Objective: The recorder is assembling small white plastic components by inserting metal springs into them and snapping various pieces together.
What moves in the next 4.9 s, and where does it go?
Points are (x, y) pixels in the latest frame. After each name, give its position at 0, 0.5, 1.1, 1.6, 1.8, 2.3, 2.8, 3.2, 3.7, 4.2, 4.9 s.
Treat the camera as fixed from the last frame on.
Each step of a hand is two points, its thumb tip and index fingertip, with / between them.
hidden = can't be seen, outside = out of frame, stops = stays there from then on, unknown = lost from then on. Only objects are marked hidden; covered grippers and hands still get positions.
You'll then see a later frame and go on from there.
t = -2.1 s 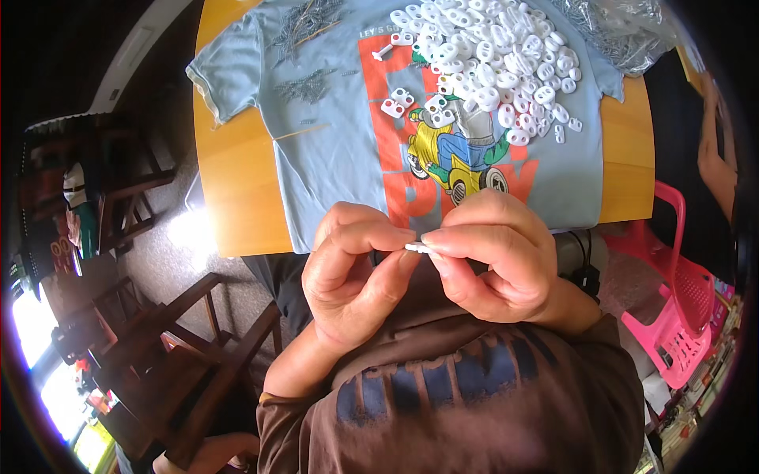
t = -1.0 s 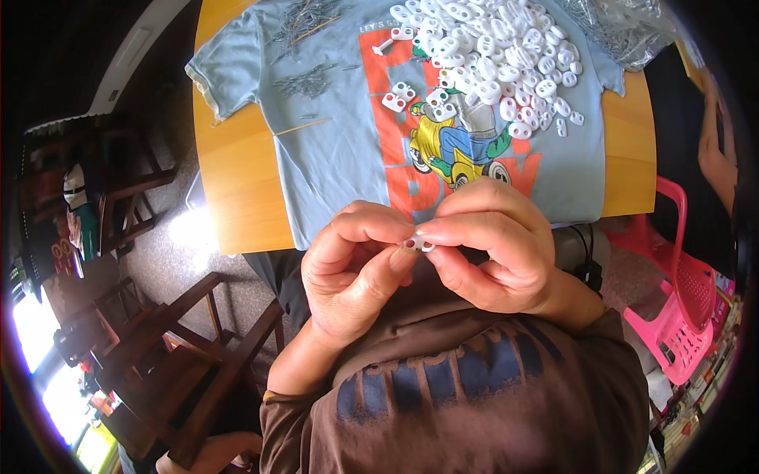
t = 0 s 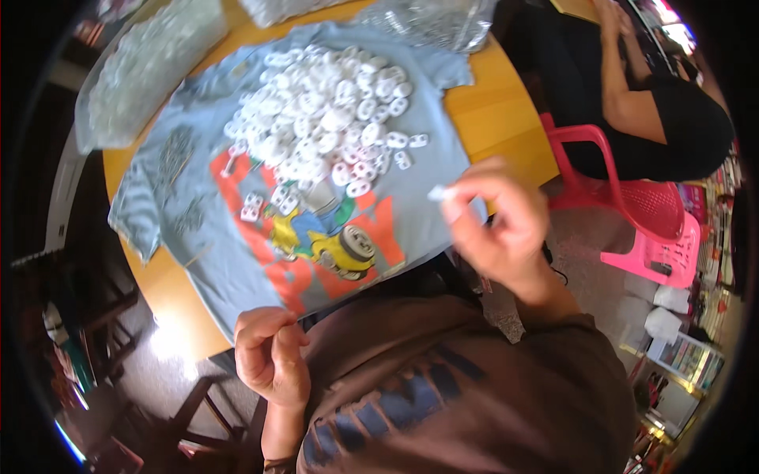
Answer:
small white two-hole plastic insert: (439, 193) (503, 127) stops
small white two-hole plastic insert: (402, 160) (402, 160) (402, 160) hidden hidden hidden (259, 330) (246, 338) (243, 337) (239, 356) (271, 356)
small metal coil spring: hidden hidden hidden hidden hidden hidden hidden hidden hidden (254, 320) (280, 354)
left hand: (286, 326)/(281, 320) (300, 317)/(295, 310) (302, 312)/(304, 306) (402, 200)/(420, 170) (405, 183)/(410, 172) (418, 186)/(421, 172) (261, 336)/(247, 325) (250, 342)/(239, 331) (248, 343)/(239, 330) (238, 363)/(231, 339) (272, 364)/(263, 344)
right hand: (452, 197)/(457, 191) (535, 151)/(534, 140) (449, 170)/(440, 159) (457, 165)/(452, 153) (466, 163)/(459, 153) (467, 156)/(459, 145) (234, 231)/(226, 224) (210, 227)/(212, 221) (209, 227)/(205, 232) (266, 321)/(251, 315) (297, 349)/(271, 335)

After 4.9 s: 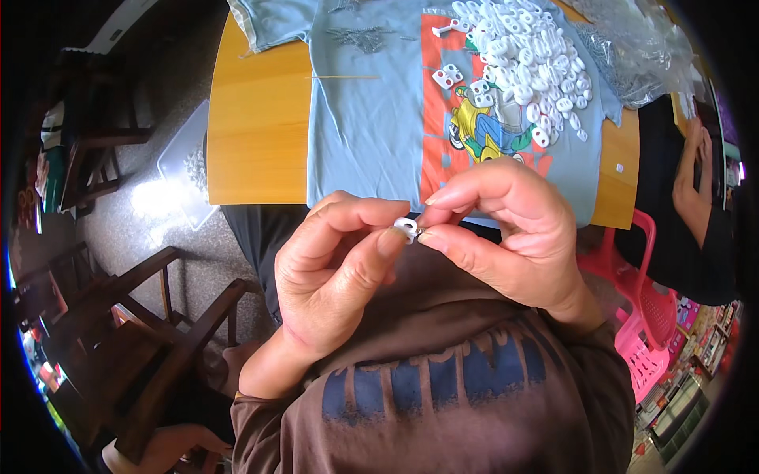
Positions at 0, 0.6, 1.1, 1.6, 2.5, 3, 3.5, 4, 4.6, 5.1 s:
small white two-hole plastic insert: (406, 229) (395, 223) (400, 220) (388, 212) (384, 204) (385, 217) (391, 208) (391, 208) (392, 210) (394, 197)
small metal coil spring: (420, 232) (407, 227) (408, 217) (408, 214) (392, 204) (398, 219) (404, 208) (402, 212) (396, 204) (392, 199)
left hand: (393, 241)/(397, 210) (387, 235)/(387, 208) (390, 232)/(388, 212) (386, 226)/(377, 202) (377, 214)/(370, 207) (385, 228)/(378, 231) (396, 229)/(396, 218) (380, 227)/(373, 194) (383, 221)/(377, 214) (375, 200)/(369, 196)
right hand: (437, 237)/(442, 200) (420, 227)/(423, 197) (426, 226)/(419, 203) (418, 216)/(423, 199) (401, 215)/(396, 194) (416, 224)/(403, 217) (425, 208)/(411, 211) (425, 213)/(412, 208) (412, 218)/(416, 216) (595, 151)/(598, 145)

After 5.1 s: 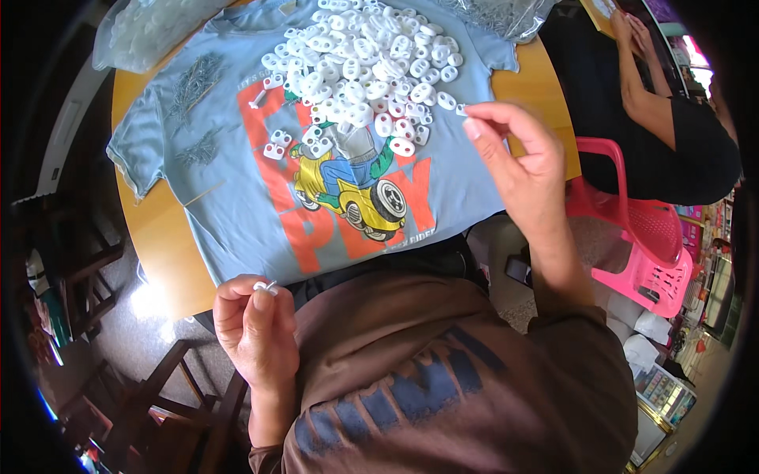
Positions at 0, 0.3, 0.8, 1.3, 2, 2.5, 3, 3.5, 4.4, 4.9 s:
small white two-hole plastic insert: (264, 288) (274, 293) (297, 298) (292, 311) (292, 306) (305, 301) (304, 299) (301, 299) (307, 308) (319, 329)
small metal coil spring: (273, 283) (283, 289) (310, 295) (305, 304) (303, 298) (314, 295) (310, 292) hidden hidden hidden
white oval plastic housing: (402, 147) (398, 143) (378, 214) (313, 287) (307, 286) (310, 290) (304, 290) (294, 293) (302, 298) (314, 323)
left hand: (257, 293)/(255, 289) (269, 299)/(263, 293) (292, 308)/(283, 274) (289, 318)/(280, 294) (286, 311)/(282, 294) (308, 310)/(294, 292) (307, 308)/(296, 289) (305, 315)/(284, 278) (305, 325)/(287, 277) (324, 342)/(294, 298)
right hand: (472, 124)/(474, 114) (411, 151)/(409, 134) (395, 210)/(368, 189) (332, 285)/(301, 262) (316, 280)/(296, 272) (319, 287)/(301, 272) (321, 291)/(305, 271) (312, 288)/(296, 274) (314, 323)/(278, 284) (314, 341)/(285, 305)

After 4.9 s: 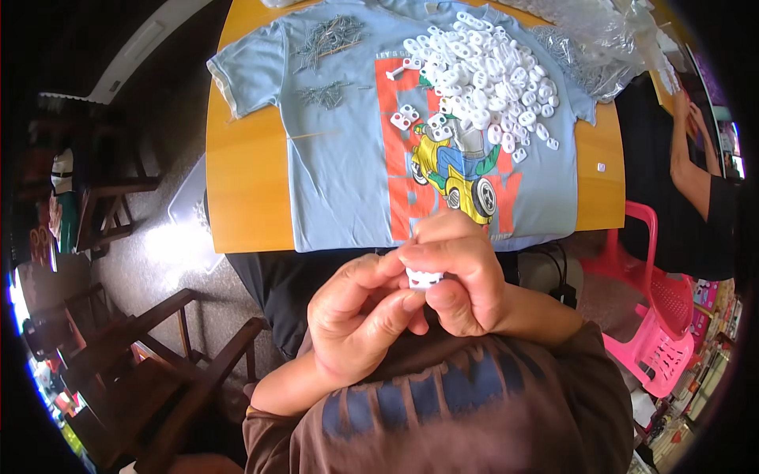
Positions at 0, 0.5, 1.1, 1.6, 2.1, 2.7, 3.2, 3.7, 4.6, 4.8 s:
small white two-hole plastic insert: (423, 283) (421, 291) (407, 254) (218, 238) (205, 257) (274, 391) (233, 267) hidden hidden hidden
white oval plastic housing: (423, 275) (422, 287) (406, 252) (216, 236) (203, 255) (270, 385) (232, 266) hidden hidden hidden
left hand: (410, 303)/(403, 249) (420, 298)/(414, 281) (391, 262)/(403, 238) (208, 246)/(210, 233) (198, 268)/(197, 252) (264, 405)/(237, 361) (230, 279)/(226, 261) (253, 237)/(245, 229) (285, 306)/(280, 326) (272, 285)/(272, 296)
right hand: (419, 292)/(411, 246) (429, 293)/(415, 269) (409, 268)/(394, 234) (383, 253)/(366, 218) (359, 276)/(341, 271) (378, 308)/(361, 305) (373, 302)/(359, 300) (370, 296)/(357, 290) (364, 315)/(355, 308) (368, 315)/(359, 307)

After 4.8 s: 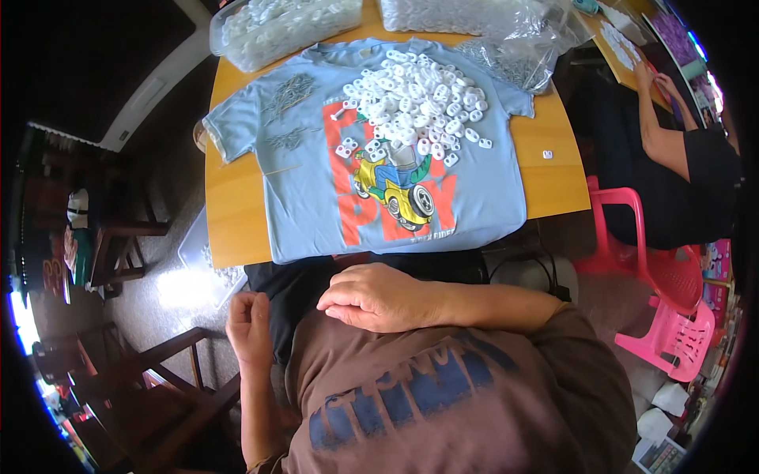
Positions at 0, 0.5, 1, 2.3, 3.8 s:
small white two-hole plastic insert: (451, 159) (451, 159) hidden (287, 218) (322, 200)
left hand: (262, 298)/(263, 307) (443, 174)/(442, 163) (438, 183)/(439, 173) (281, 225)/(283, 210) (318, 213)/(318, 200)
right hand: (335, 314)/(327, 307) (348, 307)/(342, 303) (357, 294)/(334, 281) (397, 107)/(386, 92) (364, 170)/(356, 160)

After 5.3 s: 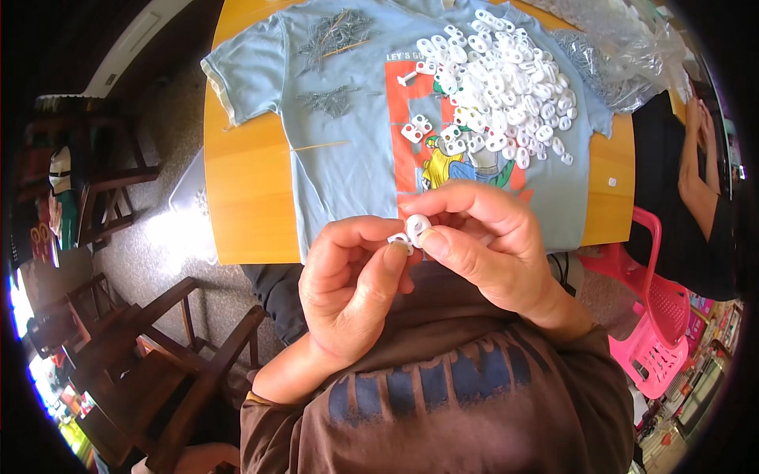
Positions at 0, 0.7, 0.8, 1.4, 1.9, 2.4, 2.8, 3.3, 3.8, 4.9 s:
small white two-hole plastic insert: (401, 242) (318, 210) (310, 207) (321, 208) (336, 241) (365, 258) (373, 259) (376, 254) (369, 248) (359, 258)
white oval plastic housing: (417, 229) (437, 163) (436, 160) (435, 170) stops
small metal coil spring: (375, 101) (375, 101) (375, 101) (375, 101) (381, 227) (380, 254) (382, 253) (377, 253) (376, 253) (372, 260)
left hand: (395, 253)/(390, 231) (321, 221)/(316, 202) (309, 213)/(305, 196) (317, 214)/(308, 195) (327, 256)/(322, 218) (358, 274)/(353, 233) (372, 277)/(357, 234) (367, 264)/(358, 243) (371, 269)/(367, 258) (355, 271)/(349, 235)
right hand: (431, 235)/(411, 209) (443, 177)/(440, 153) (444, 171)/(442, 146) (388, 93)/(398, 88) (390, 232)/(395, 217) (400, 257)/(390, 243) (399, 256)/(389, 237) (394, 255)/(384, 236) (391, 257)/(381, 243) (395, 257)/(379, 244)

